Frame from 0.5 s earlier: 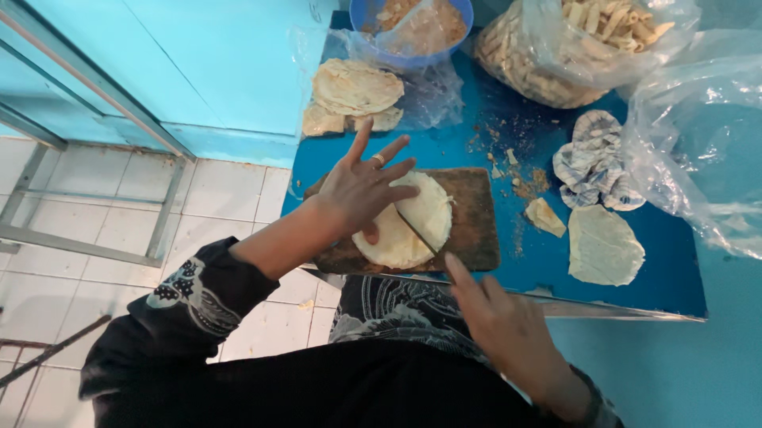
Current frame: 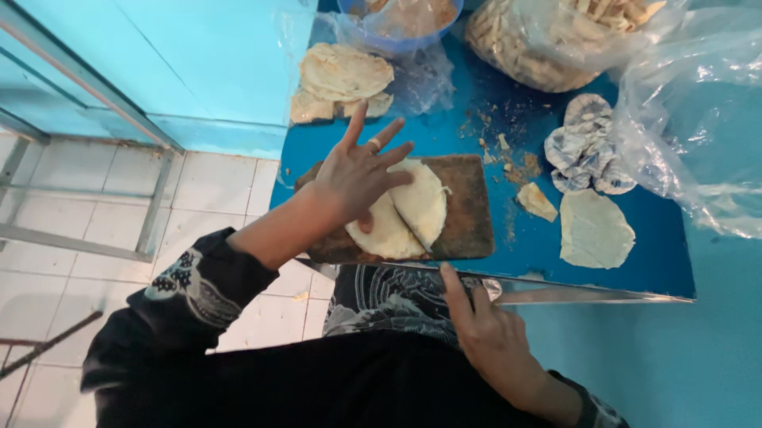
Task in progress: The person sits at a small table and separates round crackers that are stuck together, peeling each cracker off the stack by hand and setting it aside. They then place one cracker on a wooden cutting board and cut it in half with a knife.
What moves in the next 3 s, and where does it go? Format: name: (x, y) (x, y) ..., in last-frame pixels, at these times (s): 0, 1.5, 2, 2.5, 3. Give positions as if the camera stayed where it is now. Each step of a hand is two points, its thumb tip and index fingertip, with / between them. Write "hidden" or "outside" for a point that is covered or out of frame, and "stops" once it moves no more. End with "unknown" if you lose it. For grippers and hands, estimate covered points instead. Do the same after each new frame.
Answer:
dark-bladed kitchen knife: (433, 258) (501, 279) (462, 234) (444, 234) (424, 225)
left hand: (361, 229)/(406, 184) (375, 234)/(373, 225) (385, 249)/(394, 227) (407, 284)/(393, 230) (396, 237)/(371, 210)
right hand: (450, 299)/(443, 261) (552, 329)/(546, 298) (493, 287)/(494, 254) (474, 285)/(473, 249) (452, 273)/(448, 238)

